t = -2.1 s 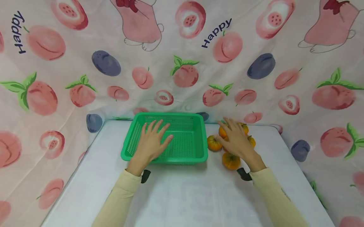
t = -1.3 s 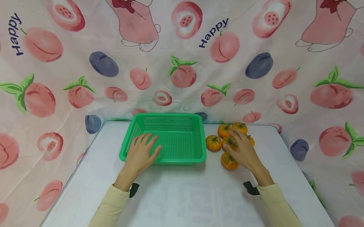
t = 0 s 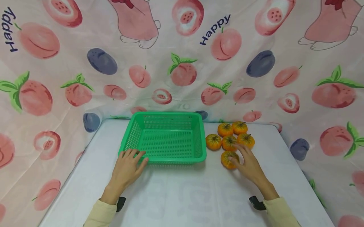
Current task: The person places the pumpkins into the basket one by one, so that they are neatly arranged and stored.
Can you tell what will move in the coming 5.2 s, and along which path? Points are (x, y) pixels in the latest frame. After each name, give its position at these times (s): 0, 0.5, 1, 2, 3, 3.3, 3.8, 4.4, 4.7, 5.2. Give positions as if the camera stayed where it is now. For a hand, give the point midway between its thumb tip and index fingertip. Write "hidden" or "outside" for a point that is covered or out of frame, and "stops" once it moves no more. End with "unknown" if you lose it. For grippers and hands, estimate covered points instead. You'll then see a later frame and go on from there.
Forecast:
small orange pumpkin: (230, 160) (230, 160) (230, 159) (232, 156) (225, 145) (218, 141) (210, 138) (200, 136) (194, 134) (182, 131)
right hand: (232, 151) (231, 156) (230, 159) (232, 155) (225, 145) (218, 141) (209, 138) (199, 136) (193, 134) (182, 130)

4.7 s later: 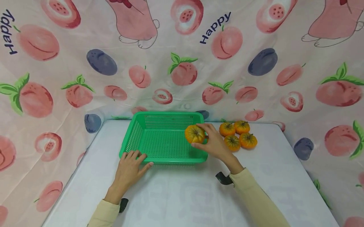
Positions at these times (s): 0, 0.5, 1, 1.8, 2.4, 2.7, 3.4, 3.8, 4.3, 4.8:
small orange pumpkin: (195, 134) (183, 131) (172, 129) (162, 124) (155, 122) (153, 122) (151, 126) (151, 128) (151, 131) (150, 133)
right hand: (194, 134) (182, 131) (171, 129) (161, 124) (155, 121) (153, 122) (152, 126) (151, 127) (152, 130) (151, 132)

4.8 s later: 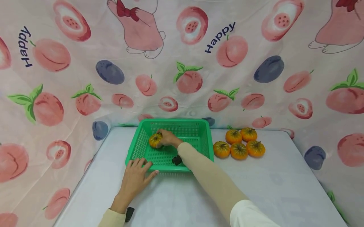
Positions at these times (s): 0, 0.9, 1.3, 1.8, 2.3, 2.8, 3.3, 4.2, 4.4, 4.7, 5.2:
right hand: (157, 139) (158, 132) (157, 130) (159, 129) (163, 132) (169, 135) (175, 139) (196, 147) (201, 148) (208, 149) (218, 149)

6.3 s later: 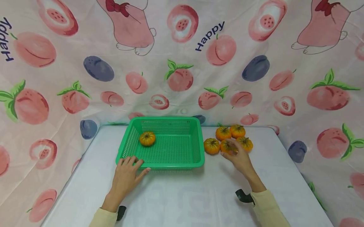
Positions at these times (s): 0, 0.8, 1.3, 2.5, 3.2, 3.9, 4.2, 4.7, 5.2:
small orange pumpkin: (229, 147) (229, 147) (228, 147) (229, 146) (229, 143) (224, 138) (221, 138) (213, 139) (204, 138)
right hand: (224, 146) (230, 145) (232, 144) (230, 145) (232, 142) (225, 138) (222, 138) (214, 138) (205, 137)

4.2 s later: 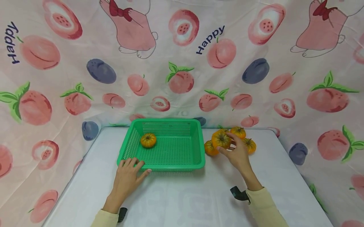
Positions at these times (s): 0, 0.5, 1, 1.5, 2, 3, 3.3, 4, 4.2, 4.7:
small orange pumpkin: (221, 140) (213, 141) (204, 140) (197, 138) (188, 136) (175, 130) (174, 128) (169, 129) (168, 129) (167, 132)
right hand: (222, 140) (215, 140) (206, 139) (198, 138) (189, 135) (176, 128) (174, 126) (169, 128) (168, 128) (168, 130)

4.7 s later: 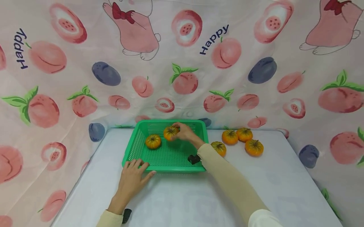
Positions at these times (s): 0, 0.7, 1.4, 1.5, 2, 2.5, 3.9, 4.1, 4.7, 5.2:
small orange pumpkin: (172, 133) (169, 137) (169, 140) stops
right hand: (173, 132) (170, 135) (170, 137) (170, 138) (170, 138) (168, 133) (172, 131) (174, 132) (182, 133) (189, 132)

